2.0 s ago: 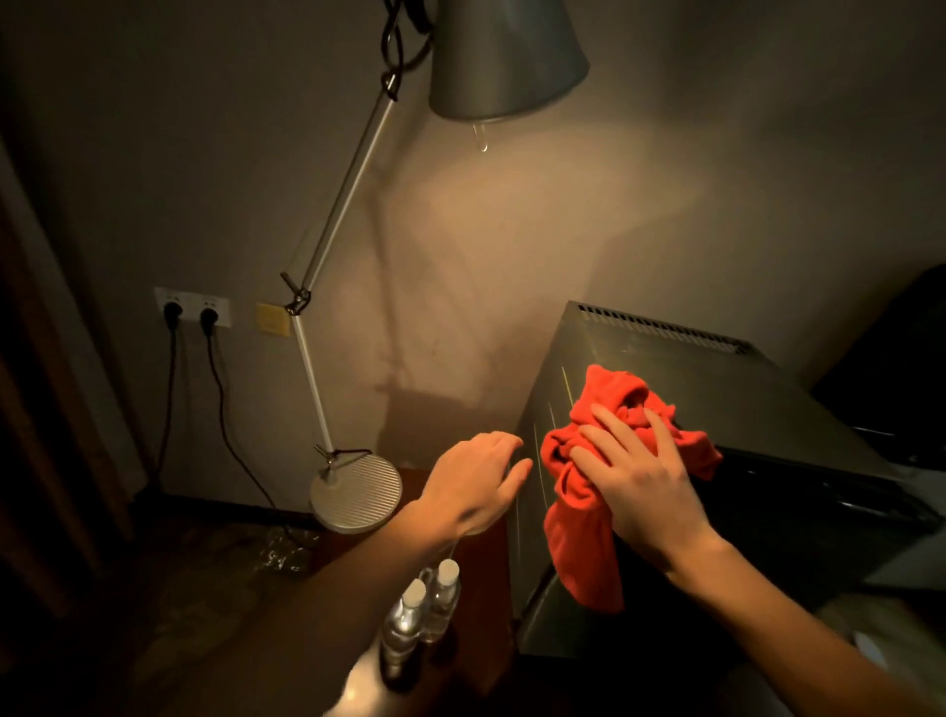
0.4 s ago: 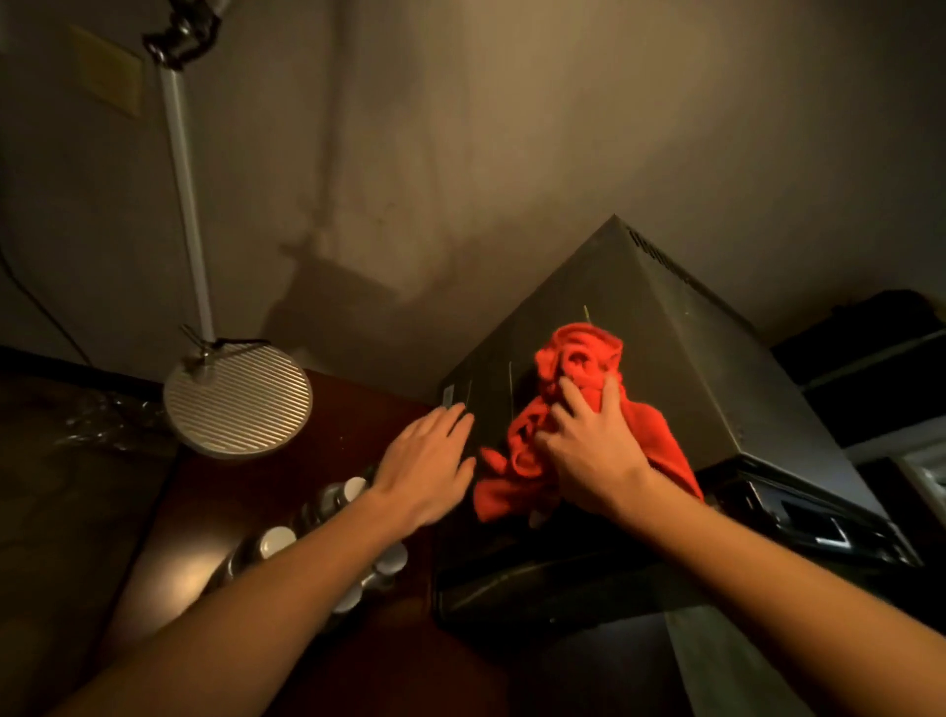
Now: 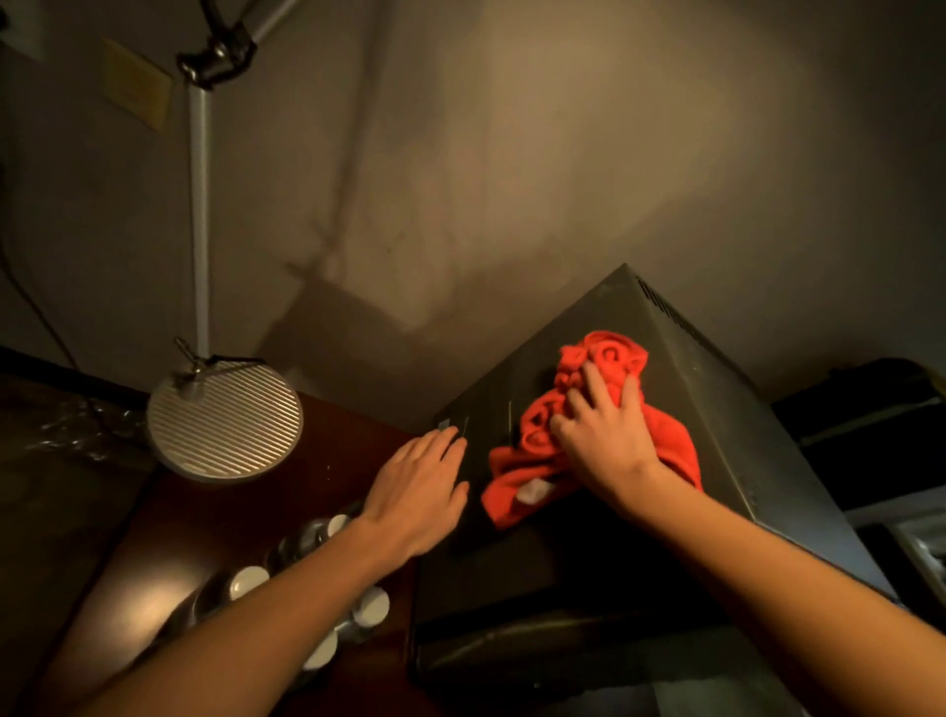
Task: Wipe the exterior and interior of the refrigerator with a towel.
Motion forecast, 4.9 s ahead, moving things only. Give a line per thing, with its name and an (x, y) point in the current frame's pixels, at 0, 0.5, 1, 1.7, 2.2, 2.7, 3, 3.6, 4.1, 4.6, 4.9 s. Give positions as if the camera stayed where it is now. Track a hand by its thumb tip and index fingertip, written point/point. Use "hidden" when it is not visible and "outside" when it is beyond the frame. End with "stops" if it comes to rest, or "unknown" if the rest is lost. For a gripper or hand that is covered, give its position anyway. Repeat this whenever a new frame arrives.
red towel: (587, 429) (534, 498) (549, 379) (488, 426) (440, 503) (469, 483) (494, 534) (698, 563) (544, 622) (451, 653) (435, 669)
left hand: (472, 473)/(469, 422) (466, 453)/(459, 411) (435, 447)/(432, 406) (434, 443)/(431, 413) (444, 452)/(443, 425) (428, 459)/(428, 430) (456, 482)/(457, 453) (521, 583)/(528, 530) (464, 649)/(469, 614) (444, 639)/(460, 585) (448, 653)/(466, 602)
right hand: (561, 428)/(554, 409) (528, 507)/(515, 495) (512, 429)/(517, 390) (464, 438)/(461, 419) (430, 531)/(415, 480) (450, 496)/(444, 479) (478, 523)/(475, 504) (691, 614)/(684, 583) (533, 685)/(536, 659) (427, 677)/(412, 628) (402, 685)/(393, 626)

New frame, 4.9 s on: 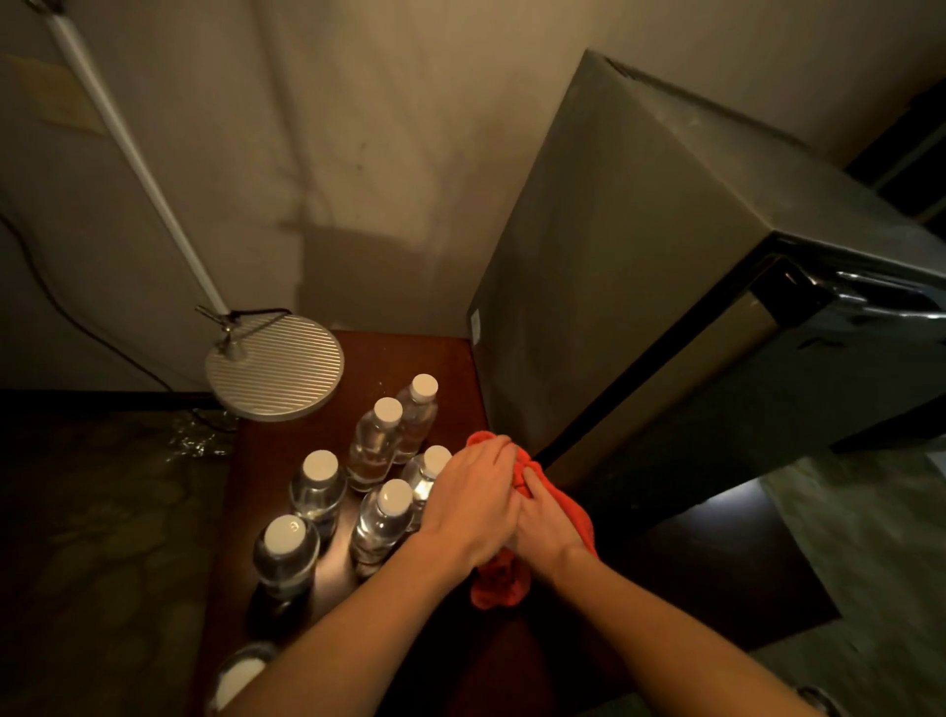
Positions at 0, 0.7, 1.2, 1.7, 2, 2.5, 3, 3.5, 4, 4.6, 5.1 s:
red towel: (525, 510) (696, 341) (556, 461) (528, 535) (541, 558) (704, 524) (770, 547) (690, 471) (682, 497) (733, 675) outside
black mini refrigerator door: (746, 399) (746, 399) (746, 399) (746, 399) (746, 399) (746, 399) (746, 399) (746, 399) (840, 448) outside outside
left hand: (519, 482)/(524, 440) (576, 379)/(561, 369) (533, 448)/(532, 404) (527, 485)/(515, 447) (542, 483)/(531, 443) (707, 529)/(662, 458) (842, 511)/(795, 453) (734, 405)/(717, 364) (767, 439)/(710, 378) (881, 617)/(846, 517) outside/(930, 629)
right hand: (499, 528)/(476, 487) (690, 373)/(683, 357) (553, 496)/(542, 467) (511, 543)/(483, 509) (533, 567)/(519, 547) (685, 560)/(664, 495) (774, 521)/(852, 413) (818, 354)/(846, 283) (858, 335)/(845, 307) outside outside

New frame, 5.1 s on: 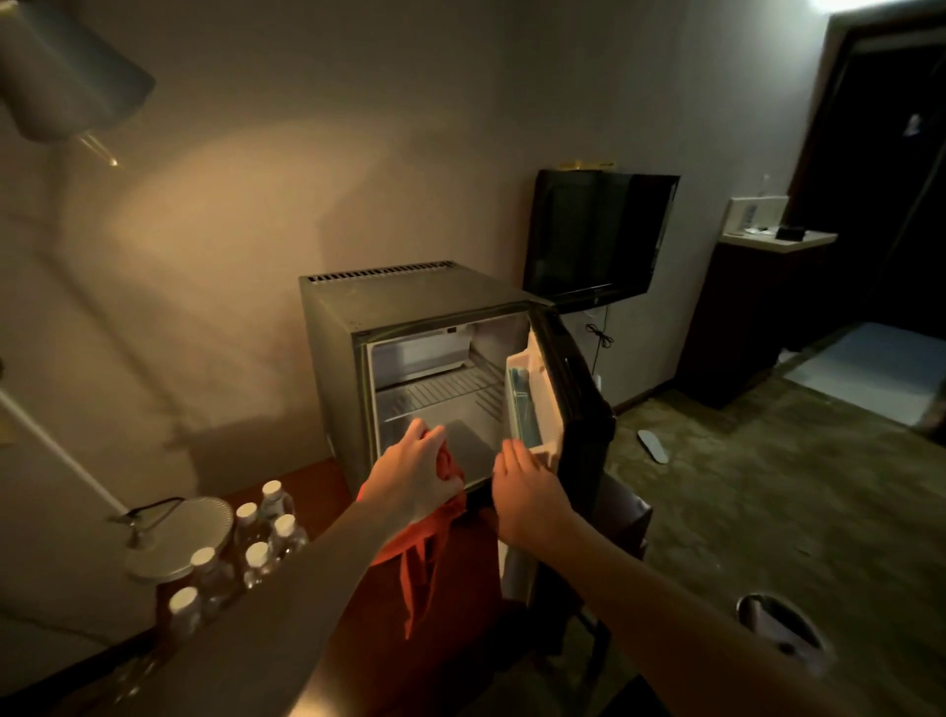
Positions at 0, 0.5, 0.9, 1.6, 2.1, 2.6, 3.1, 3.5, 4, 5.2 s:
red towel: (421, 525) (454, 503) (491, 499) (505, 439) (491, 467) (486, 495) (500, 535) (500, 537) (493, 546) (424, 522)
black mini refrigerator door: (559, 451) (597, 465) (630, 450) (656, 423) (651, 406) (634, 400) (621, 399) (618, 398) (623, 404) (555, 420)
left hand: (460, 479)/(441, 448) (490, 462)/(473, 436) (521, 468)/(506, 445) (527, 409)/(515, 395) (513, 437)/(498, 422) (503, 459)/(492, 449) (511, 492)/(501, 487) (510, 493)/(496, 488) (503, 501)/(490, 493) (398, 543)/(377, 522)
right hand: (493, 503)/(499, 443) (552, 482)/(579, 446) (562, 485)/(558, 429) (551, 437)/(549, 400) (568, 432)/(559, 400) (573, 431)/(573, 399) (573, 453)/(568, 428) (572, 457)/(566, 430) (574, 462)/(571, 437) (430, 534)/(415, 517)

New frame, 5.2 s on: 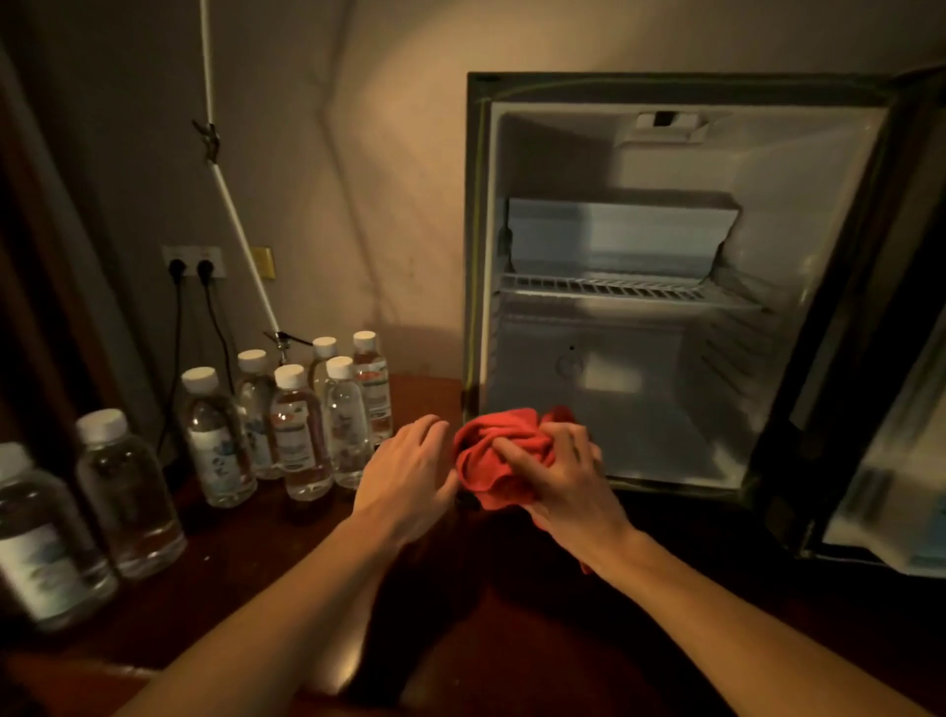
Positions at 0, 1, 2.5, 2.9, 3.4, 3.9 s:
red towel: (510, 458) (463, 417) (469, 296) (471, 162) (552, 152) (640, 133)
left hand: (461, 468)/(449, 427) (430, 451)/(417, 385) (450, 411)/(456, 361) (457, 385)/(462, 320) (482, 386)/(491, 322) (537, 393)/(548, 330)
right hand: (514, 483)/(497, 439) (485, 439)/(459, 392) (476, 304)/(459, 268) (488, 158)/(474, 95) (562, 132)/(581, 101) (646, 114)/(674, 62)

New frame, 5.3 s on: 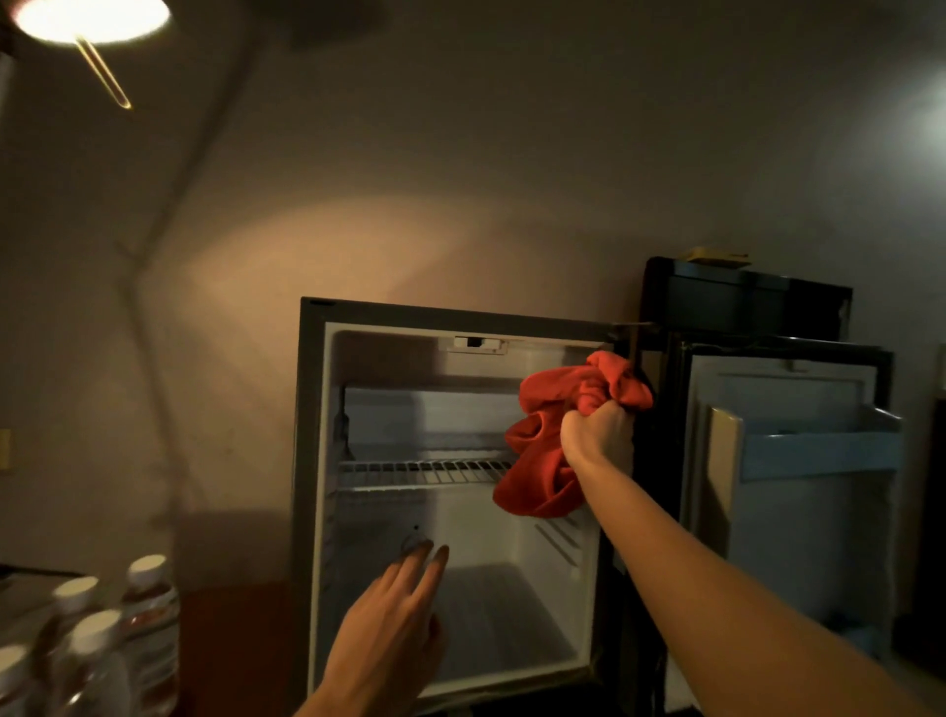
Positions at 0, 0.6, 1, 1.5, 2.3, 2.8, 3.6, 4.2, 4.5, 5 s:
red towel: (562, 432) (555, 485) (557, 571) (547, 685) (553, 666) (557, 683) outside outside (556, 701) outside
left hand: (445, 608)/(451, 525) (446, 632)/(450, 550) outside/(447, 629) outside/(446, 651) outside/(444, 673) outside/(436, 658) outside/(428, 657) outside/(455, 680) outside/(430, 666) outside/(352, 715)
right hand: (583, 418)/(603, 401) (571, 467)/(595, 439) (562, 539)/(591, 508) (552, 648)/(581, 631) (576, 649)/(598, 581) (569, 661)/(605, 611) (564, 666)/(595, 637) outside/(556, 651) (540, 707)/(577, 646) outside

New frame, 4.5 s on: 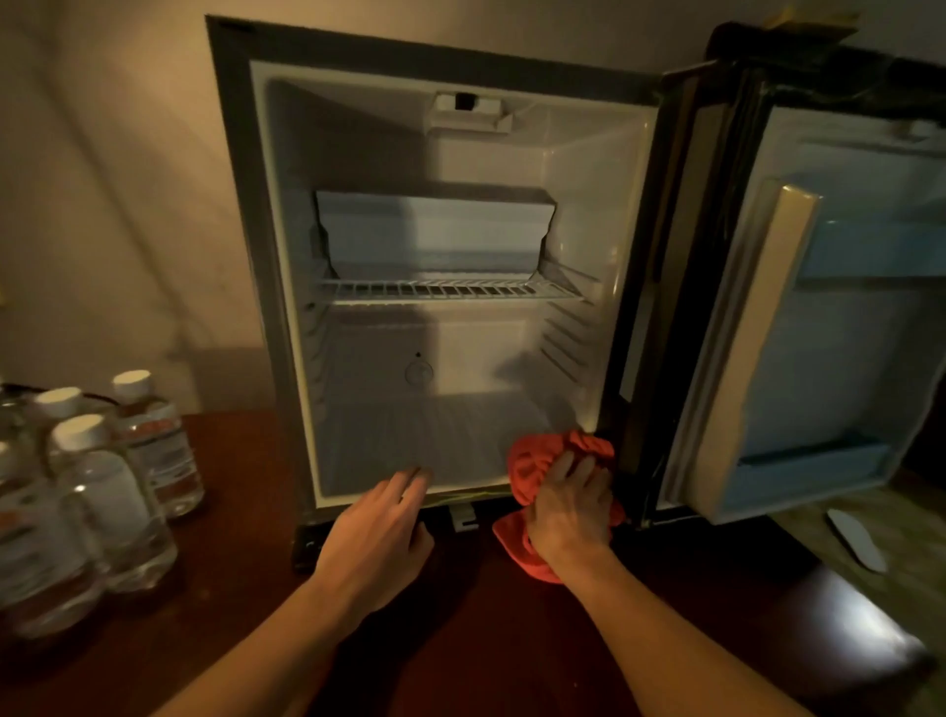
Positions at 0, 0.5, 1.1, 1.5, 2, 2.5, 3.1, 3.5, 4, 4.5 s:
red towel: (551, 500) (440, 544) (571, 507) (557, 488) (556, 481) (409, 513) (402, 509) (458, 500) (589, 510) (568, 491)
left hand: (425, 528)/(428, 470) (354, 580)/(352, 506) (369, 553)/(374, 486) (399, 539)/(402, 478) (374, 551)/(380, 488) (255, 586)/(262, 510) (285, 568)/(287, 499) (299, 560)/(297, 484) (389, 540)/(391, 469) (420, 527)/(420, 461)
right hand: (535, 504)/(576, 457) (392, 550)/(389, 519) (548, 508)/(546, 494) (549, 552)/(539, 498) (537, 503)/(524, 491) (339, 544)/(339, 535) (325, 542)/(316, 530) (393, 524)/(382, 506) (561, 499)/(555, 488) (526, 491)/(573, 454)

